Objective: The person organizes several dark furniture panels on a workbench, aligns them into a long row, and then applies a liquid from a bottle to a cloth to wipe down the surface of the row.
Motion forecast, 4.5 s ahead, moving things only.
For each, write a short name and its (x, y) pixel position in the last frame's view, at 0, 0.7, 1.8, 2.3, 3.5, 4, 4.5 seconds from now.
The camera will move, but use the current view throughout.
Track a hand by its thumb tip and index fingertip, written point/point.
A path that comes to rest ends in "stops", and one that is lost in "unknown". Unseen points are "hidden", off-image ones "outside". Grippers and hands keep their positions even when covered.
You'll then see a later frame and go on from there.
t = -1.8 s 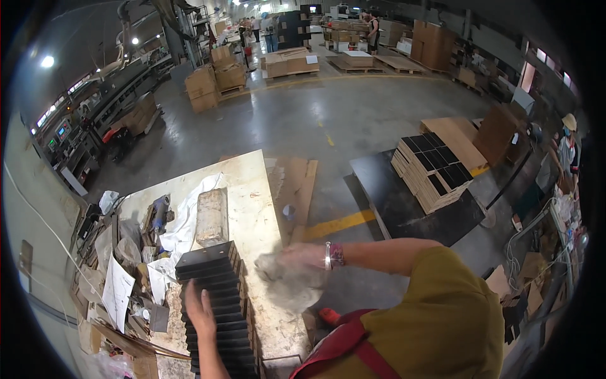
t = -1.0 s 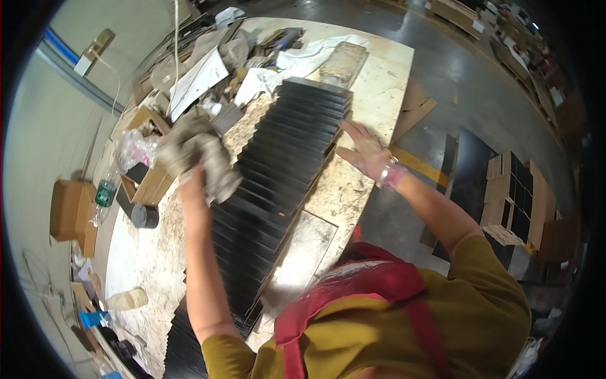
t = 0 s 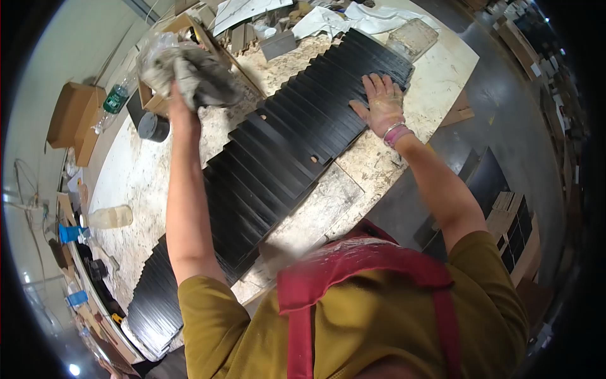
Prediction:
dirty gray cloth rag: (192, 76) (263, 56) (337, 61) (341, 61) (262, 141) (221, 143) (234, 184)
left hand: (173, 81)/(184, 71) (266, 60)/(260, 54) (329, 69)/(334, 46) (340, 81)/(341, 58) (247, 158)/(256, 135) (223, 158)/(210, 140) (230, 192)/(238, 185)
right hand: (353, 104)/(367, 77) (388, 70)/(395, 48) (365, 78)/(372, 56) (374, 79)/(378, 55) (315, 150)/(301, 124) (307, 148)/(294, 123) (302, 152)/(292, 119)

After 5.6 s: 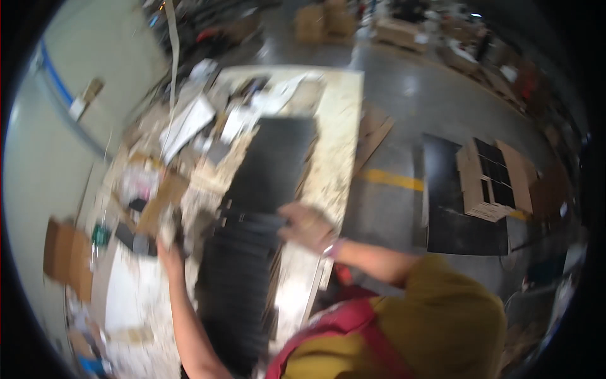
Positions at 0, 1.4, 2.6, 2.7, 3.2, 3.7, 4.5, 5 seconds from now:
dirty gray cloth rag: (173, 228) (220, 273) (196, 309) (172, 312) (159, 353) outside (133, 356) (133, 356)
left hand: (171, 234)/(168, 222) (220, 295)/(207, 277) (201, 341)/(192, 331) (176, 343)/(168, 337) outside/(154, 377) outside unknown
right hand: (285, 230)/(284, 212) (256, 281)/(246, 254) (250, 268)/(237, 242) (249, 274)/(231, 256) (238, 335)/(218, 321) (209, 369)/(187, 359) (208, 365)/(187, 356) (204, 367)/(184, 357)

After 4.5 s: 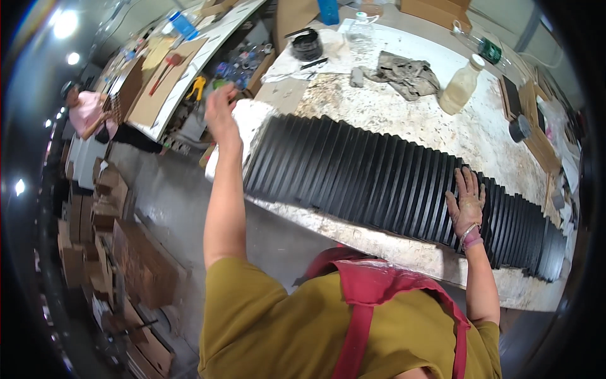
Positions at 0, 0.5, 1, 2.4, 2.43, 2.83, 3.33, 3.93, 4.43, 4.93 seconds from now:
small gray sponge block: (357, 77) (357, 77) (357, 77) (357, 77) (358, 72) (369, 74) (360, 74) (347, 81) (334, 58) (309, 27)
left hand: (224, 94)/(231, 91) (249, 181)/(242, 189) (239, 171)/(235, 181) (237, 63)/(238, 63) (242, 58)/(243, 58) (282, 44)/(280, 45) (285, 45)/(286, 38) (287, 32)/(288, 32) (303, 41)/(300, 43) (287, 26)/(288, 29)
right hand: (449, 195)/(458, 171) (445, 189)/(455, 166) (433, 185)/(446, 162) (357, 86)/(373, 73) (355, 84)/(373, 72) (371, 84)/(385, 76) (370, 83)/(367, 83) (357, 89)/(355, 91) (345, 64)/(344, 67) (314, 35)/(324, 25)

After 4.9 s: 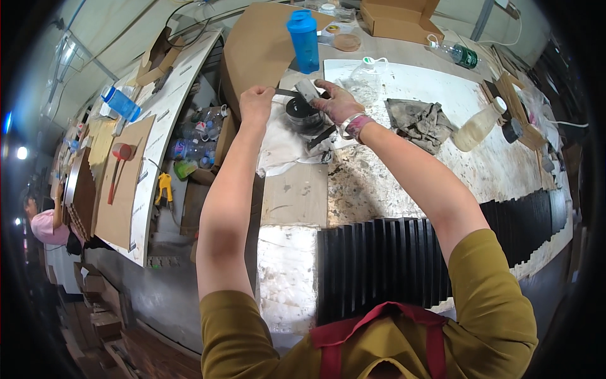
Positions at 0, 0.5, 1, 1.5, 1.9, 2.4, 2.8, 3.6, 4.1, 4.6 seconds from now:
small gray sponge block: (308, 92) (302, 95) (311, 97) (311, 98) (312, 99) (310, 94) (294, 89) (306, 86) (311, 102) (315, 113)
thin black applicator strip: (288, 93) (275, 93) (293, 102) (286, 102) (294, 109) (285, 96) (296, 102) (300, 97) (278, 103) (298, 114)
left hand: (269, 91)/(269, 94) (256, 92)/(259, 97) (278, 106)/(280, 110) (270, 110)/(272, 115) (275, 116)/(276, 121) (276, 99)/(273, 103) (298, 108)/(292, 110) (295, 103)/(290, 104) (264, 110)/(267, 114) (283, 112)/(285, 118)
right hand: (314, 100)/(318, 82) (309, 102)/(312, 90) (325, 99)/(316, 103) (328, 102)/(317, 106) (329, 103)/(318, 106) (316, 103)/(320, 96) (302, 95)/(305, 87) (318, 89)/(313, 91) (326, 104)/(316, 108) (328, 104)/(319, 109)

